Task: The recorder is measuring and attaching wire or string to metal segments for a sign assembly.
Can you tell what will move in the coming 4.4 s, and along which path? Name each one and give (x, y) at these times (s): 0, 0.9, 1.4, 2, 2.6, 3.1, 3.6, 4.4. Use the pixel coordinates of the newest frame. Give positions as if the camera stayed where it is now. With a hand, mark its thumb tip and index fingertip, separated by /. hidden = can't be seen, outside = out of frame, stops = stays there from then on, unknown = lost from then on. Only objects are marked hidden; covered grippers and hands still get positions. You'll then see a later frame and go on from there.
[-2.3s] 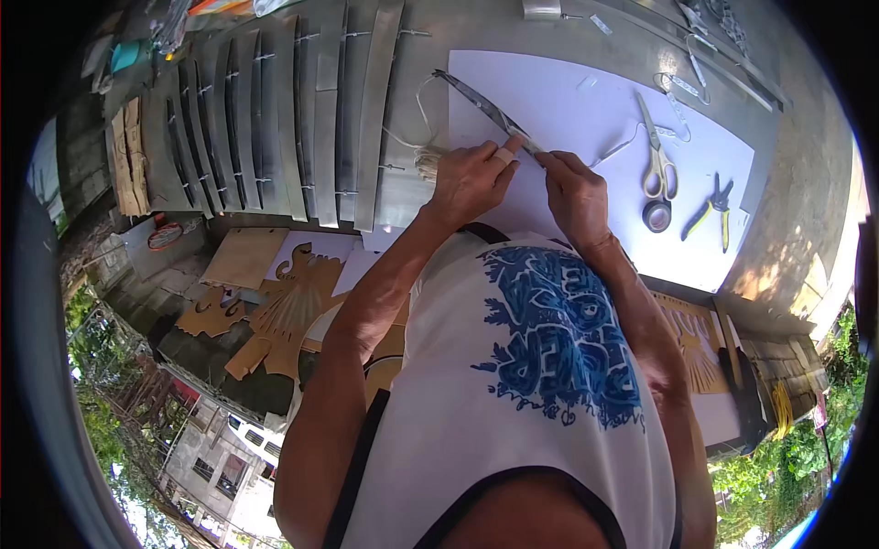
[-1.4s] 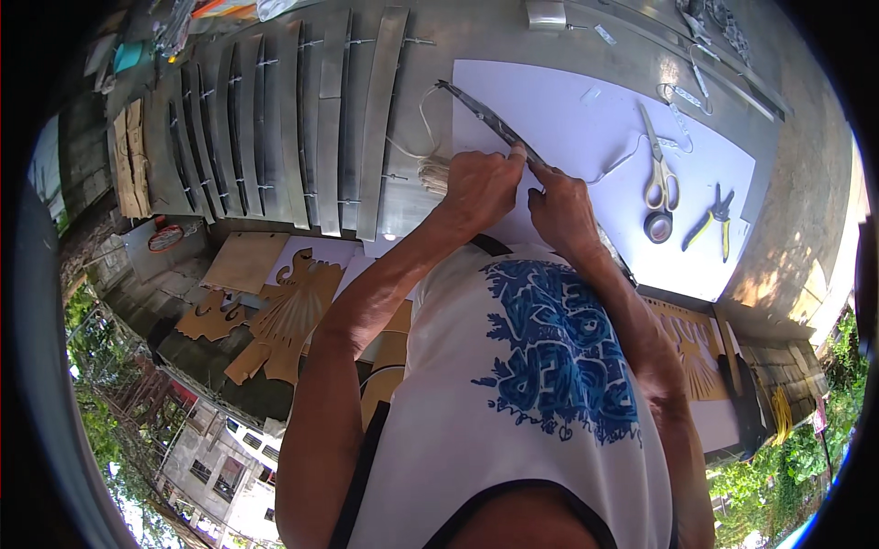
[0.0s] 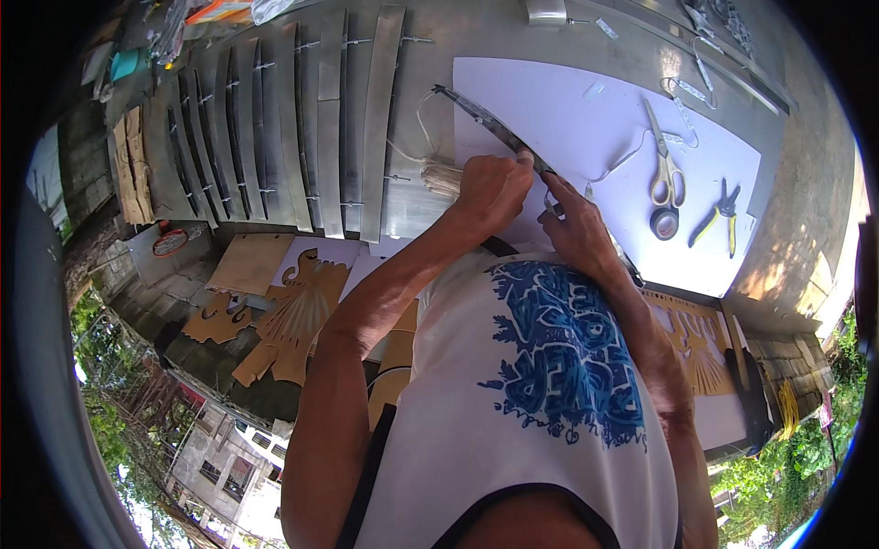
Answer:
long narrow metal channel strip: (538, 163) (547, 174) (552, 181) (549, 178) (553, 178) (555, 179) stops
left hand: (511, 183)/(516, 158) (524, 188)/(525, 181) (528, 184)/(527, 183) (531, 183)/(525, 177) (528, 173)/(519, 170) (552, 202)/(543, 194) (568, 218)/(566, 219) (578, 236)/(576, 225)
right hand: (548, 215)/(549, 170) (564, 220)/(553, 191) (573, 219)/(564, 188) (588, 227)/(586, 192) (614, 213)/(607, 199) (593, 225)/(600, 202) (579, 224)/(574, 214) (579, 212)/(575, 204)

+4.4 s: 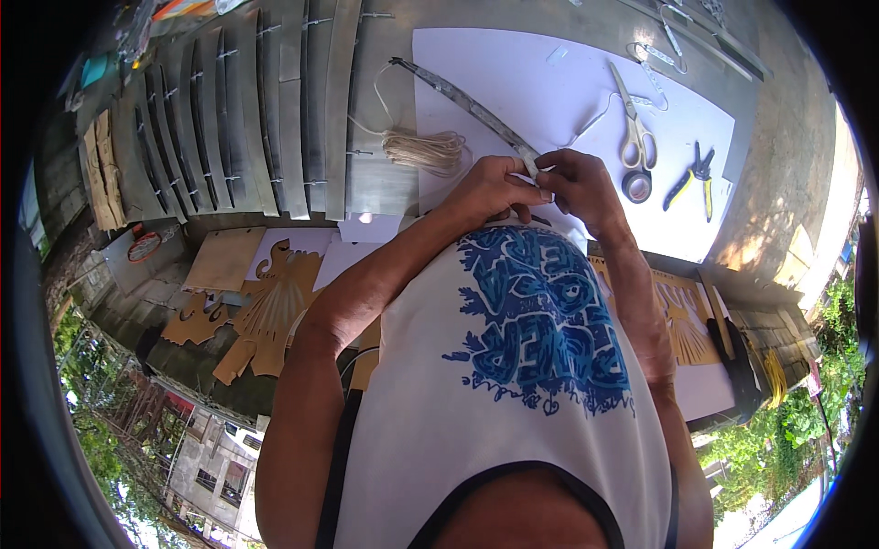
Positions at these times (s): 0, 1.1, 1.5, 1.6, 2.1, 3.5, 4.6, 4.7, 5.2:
long narrow metal channel strip: (522, 147) (524, 147) (525, 147) (523, 148) (516, 143) (505, 134) (517, 146) stops
white wired LED module string: (652, 82) (652, 82) (652, 90) (652, 90) (638, 90) (634, 92) (627, 105) (622, 111) (622, 111)
left hand: (545, 198)/(542, 188) (546, 194)/(543, 194) (552, 193)/(544, 193) (547, 201)/(536, 199) (505, 157)/(495, 150) (540, 182)/(542, 176) (510, 183)/(529, 165) (510, 184)/(528, 166) (512, 196)/(532, 174)
right hand: (546, 175)/(541, 168) (645, 128)/(638, 107) (559, 199)/(562, 175) (568, 192)/(565, 180) (562, 195)/(567, 192) (560, 199)/(557, 206) (561, 206)/(562, 194) (563, 204)/(565, 197) (562, 204)/(566, 201)

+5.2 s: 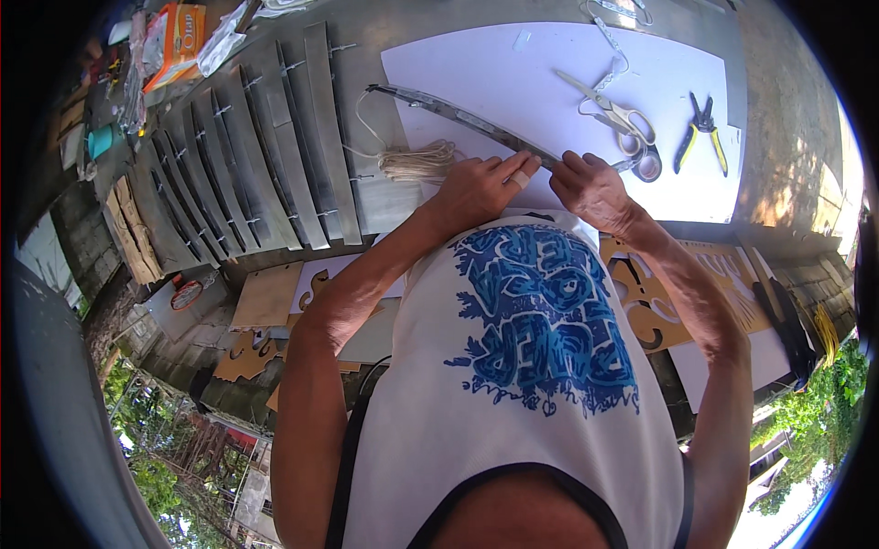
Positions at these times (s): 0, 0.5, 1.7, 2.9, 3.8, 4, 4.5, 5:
left hand: (516, 190)/(530, 164) (511, 185)/(523, 163) (516, 187)/(526, 161) (519, 181)/(523, 169) (521, 168)/(523, 161) stops
right hand: (570, 188)/(572, 185) (562, 189)/(565, 189) (563, 183)/(565, 176) (562, 179)/(560, 172) (559, 169)/(557, 162) (551, 167)/(544, 158) (562, 182)/(564, 179) (566, 185)/(568, 178)

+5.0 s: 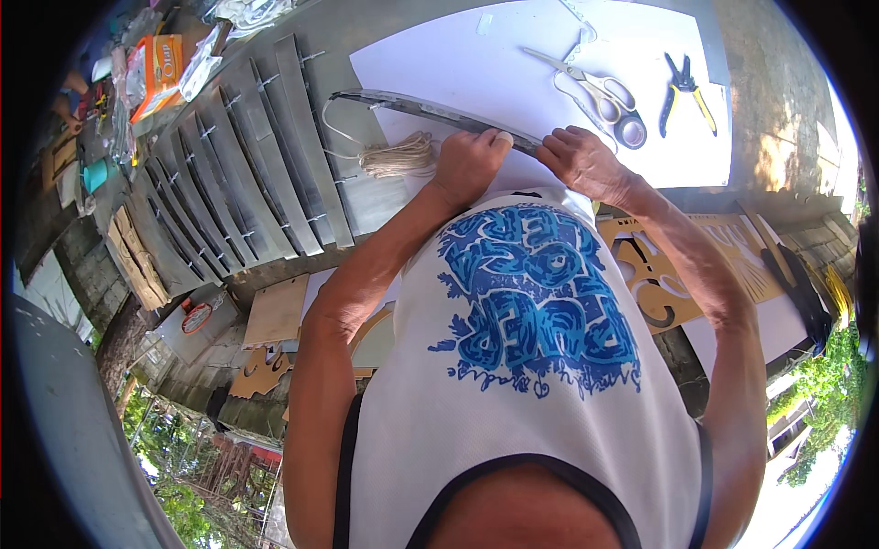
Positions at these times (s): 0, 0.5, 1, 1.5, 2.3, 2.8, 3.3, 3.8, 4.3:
long narrow metal channel strip: (481, 128) (481, 127) (481, 127) (479, 127) (482, 126) (492, 128) (501, 136) stops
cream-handled scissors: (586, 81) (586, 81) (586, 81) (586, 81) (586, 81) (586, 81) (586, 81) (586, 81) (597, 104)
white wired LED module string: (574, 51) (574, 51) (574, 51) (574, 51) (574, 51) (574, 51) (574, 51) (594, 71) (593, 72)
left hand: (500, 151)/(501, 144) (498, 149)/(505, 139) (499, 149)/(502, 147) (499, 148)/(500, 149) (504, 145)/(503, 148) (499, 141)/(497, 146) (512, 154)/(518, 135) (579, 171)/(581, 163) (579, 159)/(578, 151)
right hand: (552, 163)/(554, 155) (557, 163)/(555, 157) (553, 166)/(554, 160) (554, 166)/(526, 148) (556, 174)/(545, 161) (611, 149)/(600, 152) (598, 169)/(592, 159) (607, 160)/(596, 154) (629, 132)/(629, 116)

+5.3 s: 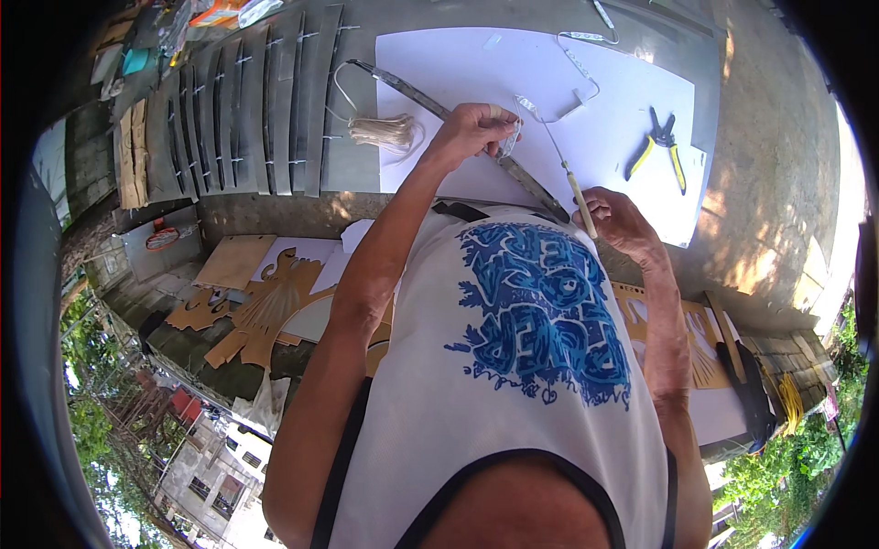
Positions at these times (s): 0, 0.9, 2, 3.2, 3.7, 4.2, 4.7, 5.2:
cream-handled scissors: (573, 183) (564, 178) (580, 141) stops
white wired LED module string: (566, 108) (563, 109) (546, 118) stops
short white LED module piece: hidden hidden (505, 207) (510, 194) (503, 188) (517, 199) (512, 189) (510, 191)
left hand: (514, 128)/(517, 125) (532, 146)/(534, 139) (489, 183)/(492, 181) (514, 187)/(516, 198) (507, 199)/(509, 198) (513, 202)/(517, 200) stops
right hand: (574, 220)/(576, 210) (568, 206)/(572, 196) (532, 162)/(532, 127) (526, 188)/(527, 187) (504, 177)/(513, 176) (510, 177)/(522, 180) (518, 178)/(521, 184) (518, 184)/(525, 182)

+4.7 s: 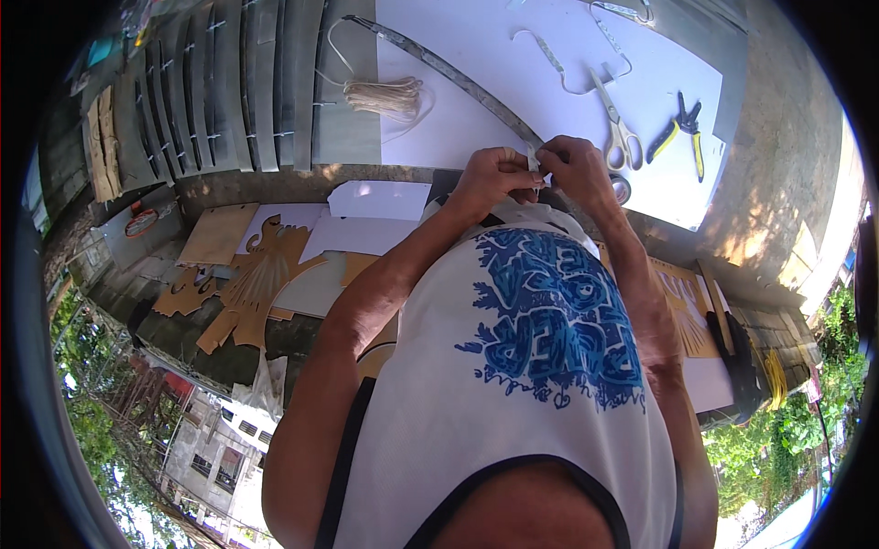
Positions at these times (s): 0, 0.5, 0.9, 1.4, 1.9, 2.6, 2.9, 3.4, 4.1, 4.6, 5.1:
left hand: (540, 177)/(538, 173) (540, 182)/(536, 173) (544, 185)/(541, 172) (543, 185)/(539, 170) (547, 174)/(543, 164) (546, 177)/(542, 166) (546, 179)/(542, 170) (550, 180)/(550, 169) (565, 178)/(560, 181) (562, 185)/(548, 185) (531, 150)/(537, 140)
right hand: (542, 154)/(543, 159) (543, 161)/(551, 159) (553, 160)/(558, 156) (542, 158)/(548, 160) (544, 145)/(551, 156) (554, 154)/(550, 159) (556, 154)/(551, 157) (558, 156)/(557, 165) (581, 203)/(587, 199) (561, 201)/(567, 195) (567, 203)/(573, 202)

